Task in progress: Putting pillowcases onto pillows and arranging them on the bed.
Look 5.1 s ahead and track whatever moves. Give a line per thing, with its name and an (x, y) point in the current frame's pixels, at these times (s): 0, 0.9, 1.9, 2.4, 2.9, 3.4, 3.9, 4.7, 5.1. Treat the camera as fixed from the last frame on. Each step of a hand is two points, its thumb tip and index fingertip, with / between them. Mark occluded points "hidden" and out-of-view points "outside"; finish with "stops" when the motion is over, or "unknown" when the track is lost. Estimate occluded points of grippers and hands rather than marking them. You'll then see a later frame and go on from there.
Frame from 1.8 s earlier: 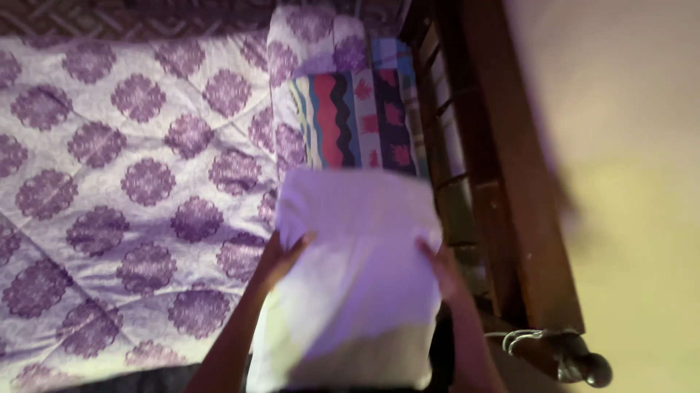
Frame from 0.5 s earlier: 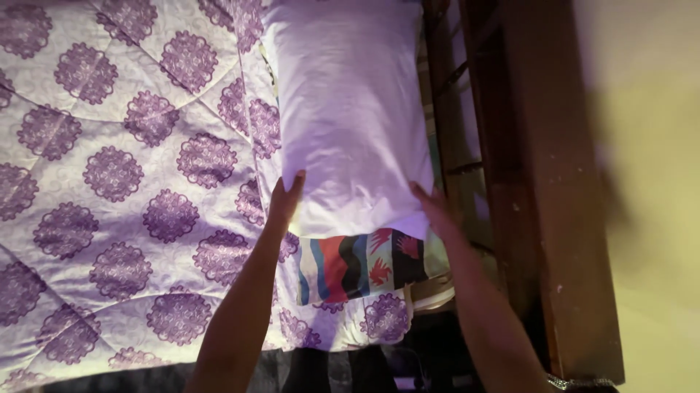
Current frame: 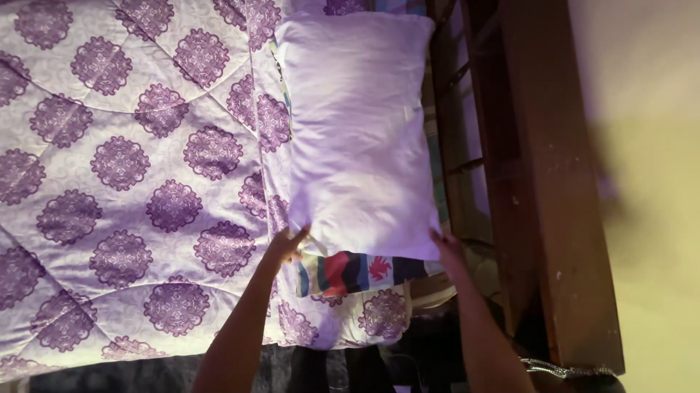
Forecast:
white pillow: (358, 136) (348, 137) (346, 131) (352, 137) (347, 149) (363, 119) (350, 135) (355, 131) (354, 138)
left hand: (308, 225)/(293, 223) (303, 222)/(276, 205) (258, 176)/(261, 179) (287, 208)/(287, 215) (297, 241)/(292, 244) (304, 130)/(276, 122) (295, 209)/(292, 220) (279, 226)/(278, 237) (295, 212)/(299, 209)
right hand: (430, 232)/(428, 233) (422, 210)/(426, 204) (422, 159)/(420, 166) (430, 177)/(424, 179) (425, 219)/(420, 224) (440, 162)/(453, 144) (418, 213)/(416, 212) (421, 204)/(428, 211) (439, 187)/(439, 185)

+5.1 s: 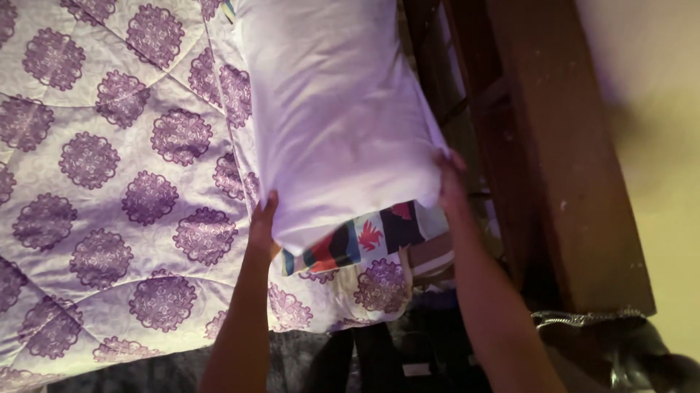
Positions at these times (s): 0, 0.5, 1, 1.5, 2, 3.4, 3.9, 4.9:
white pillow: (334, 111) (344, 122) (335, 135) (335, 135) (330, 128) (338, 112) (340, 114) (330, 86)
multicolored patterned pillow: (355, 238) (355, 238) (355, 244) (348, 240) hidden hidden hidden (335, 205)
left hand: (277, 195)/(284, 192) (281, 239)/(267, 242) (304, 243)/(322, 229) (295, 252)/(315, 236) (272, 233)/(293, 213) (277, 219)/(278, 216) (279, 244)/(272, 236) (259, 82)/(250, 91)
right hand: (431, 156)/(431, 154) (442, 208)/(445, 208) (407, 219)/(392, 212) (400, 222)/(387, 218) (399, 190)/(382, 180) (433, 198)/(434, 194) (443, 208)/(442, 202) (398, 69)/(405, 63)

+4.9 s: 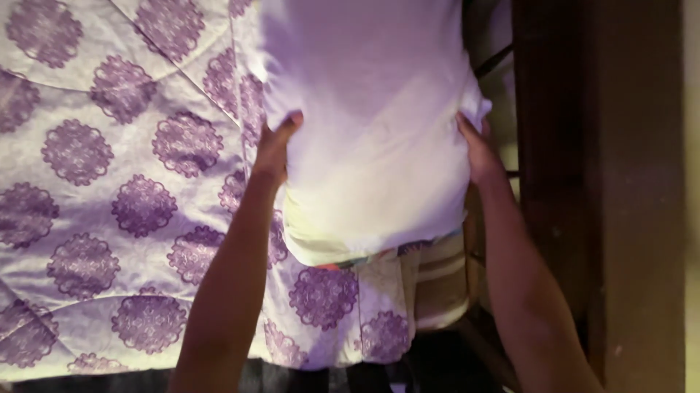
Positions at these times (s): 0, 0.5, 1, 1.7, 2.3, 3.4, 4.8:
left hand: (301, 115)/(284, 113) (301, 180)/(301, 184) (314, 230)/(311, 235) (303, 248)/(294, 239) (312, 204)/(301, 202) (313, 169)/(297, 164) unknown
right hand: (456, 120)/(462, 108) (453, 186)/(450, 183) (462, 217)/(457, 214) (455, 219)/(455, 212) (482, 204)/(474, 203) (455, 175)/(453, 169) unknown

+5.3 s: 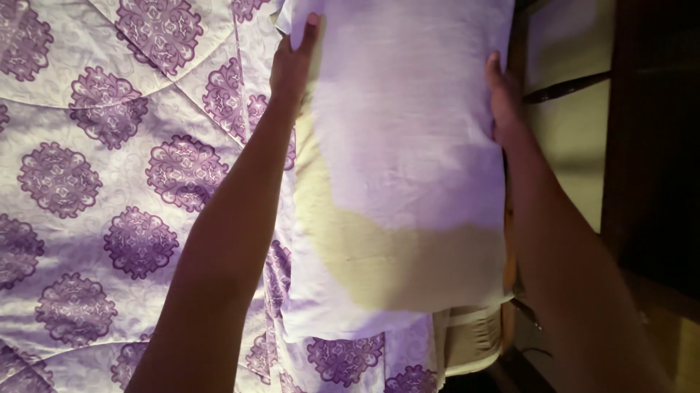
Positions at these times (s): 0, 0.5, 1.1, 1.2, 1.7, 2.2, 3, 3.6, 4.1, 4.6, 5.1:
white pillow: (399, 158) (386, 143) (385, 150) (385, 151) (366, 170) (372, 168) (368, 195) (373, 185) (366, 200) (366, 200) (368, 192)
left hand: (314, 22)/(293, 32) (268, 94)/(297, 93) (292, 184)/(308, 178) (295, 201)/(307, 194) (288, 274)/(285, 260) (273, 296)/(273, 296) (285, 292)/(287, 284) (297, 313)/(291, 305) (313, 339)/(337, 320) (300, 334)/(323, 308) (263, 332)/(282, 293)
right hand: (492, 53)/(503, 43) (492, 94)/(466, 108) (467, 198)/(452, 200) (466, 206)/(450, 206) (456, 240)/(444, 237) (471, 274)/(462, 269) (471, 292)/(455, 273) (474, 279)/(468, 276) (431, 311)/(415, 298) (425, 288)/(410, 276) (442, 280)/(417, 266)

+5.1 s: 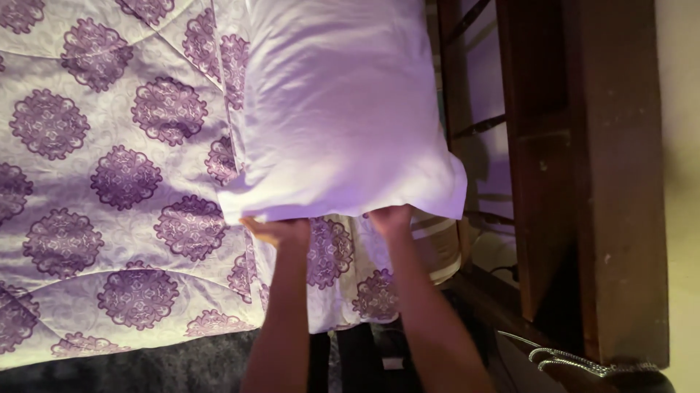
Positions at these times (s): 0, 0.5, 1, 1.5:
left hand: (241, 222)/(260, 194) (218, 209)/(251, 190) (273, 184)/(263, 180) (271, 209)/(270, 211)
right hand: (409, 182)/(387, 170) (425, 198)/(408, 187) (455, 168)/(424, 163) (441, 180)/(438, 183)

